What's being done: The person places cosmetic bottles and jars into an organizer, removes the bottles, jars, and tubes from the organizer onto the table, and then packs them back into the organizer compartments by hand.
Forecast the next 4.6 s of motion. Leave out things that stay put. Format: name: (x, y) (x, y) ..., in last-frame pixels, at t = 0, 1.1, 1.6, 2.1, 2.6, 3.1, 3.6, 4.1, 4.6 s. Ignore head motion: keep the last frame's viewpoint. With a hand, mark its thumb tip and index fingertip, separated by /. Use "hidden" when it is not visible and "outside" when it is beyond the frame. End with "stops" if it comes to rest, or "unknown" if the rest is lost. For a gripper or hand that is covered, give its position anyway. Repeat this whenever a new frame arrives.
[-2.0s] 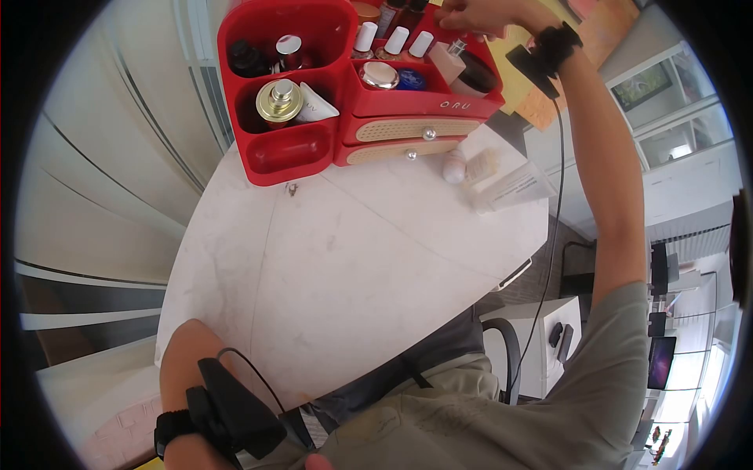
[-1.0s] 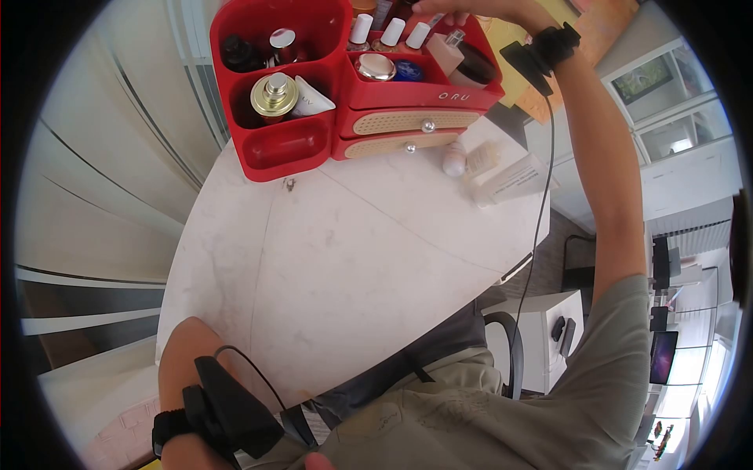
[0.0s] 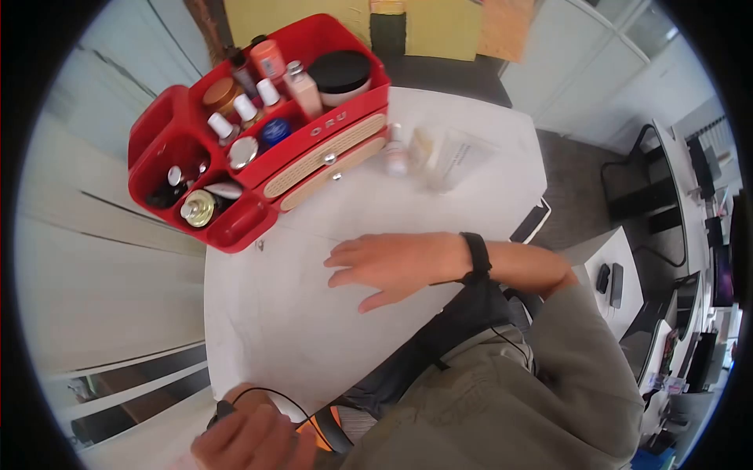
left hand: outside/(306, 428) (343, 338)/(313, 319) (343, 338)/(313, 320) (342, 340)/(312, 324) (335, 341)/(305, 324) (336, 337)/(307, 322) (335, 337)/(308, 323) (335, 340)/(312, 329) (333, 339)/(313, 329)
right hand: (364, 304)/(339, 281) (456, 262)/(448, 222) (455, 261)/(446, 220) (454, 260)/(447, 224) (446, 250)/(439, 218) (445, 255)/(441, 225) stops

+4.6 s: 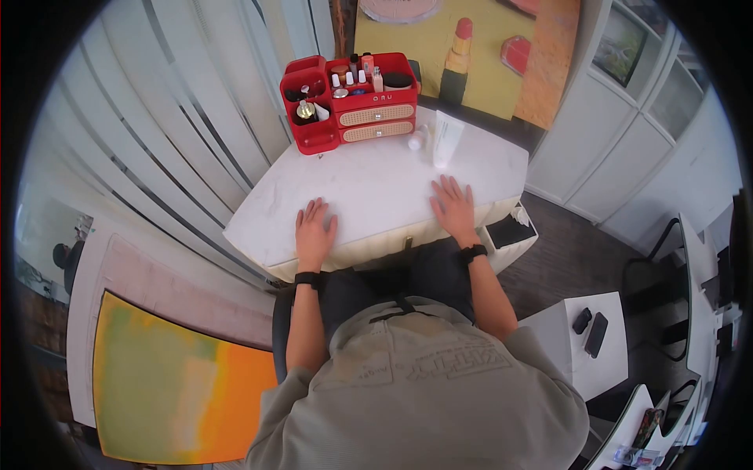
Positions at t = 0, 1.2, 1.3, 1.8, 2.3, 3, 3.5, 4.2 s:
white squeeze tube: (445, 139) (445, 139) (445, 139) (447, 138) (373, 167) (361, 164) stops
right hand: (432, 201)/(434, 182) (434, 203)/(436, 186) (434, 203)/(435, 187) (443, 155)/(456, 144) (378, 184)/(385, 168) (405, 176)/(408, 155) (404, 161)/(409, 139) (412, 149)/(419, 137)

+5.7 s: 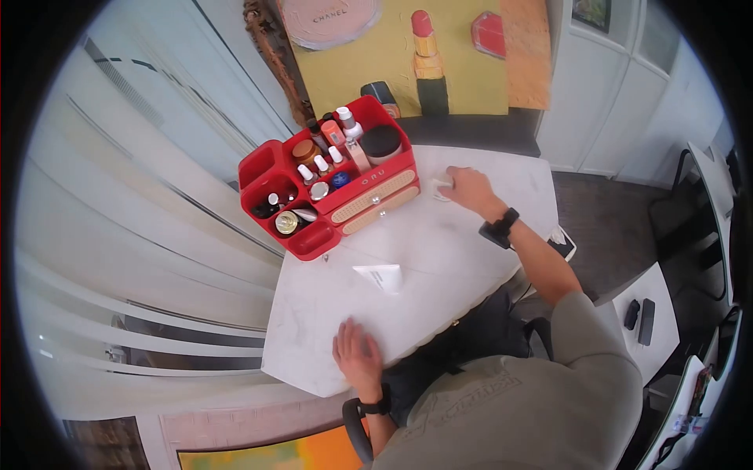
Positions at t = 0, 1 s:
small pale yellow bottle: (442, 188) (357, 112)
right hand: (444, 189)/(452, 177) (382, 144)/(385, 132)

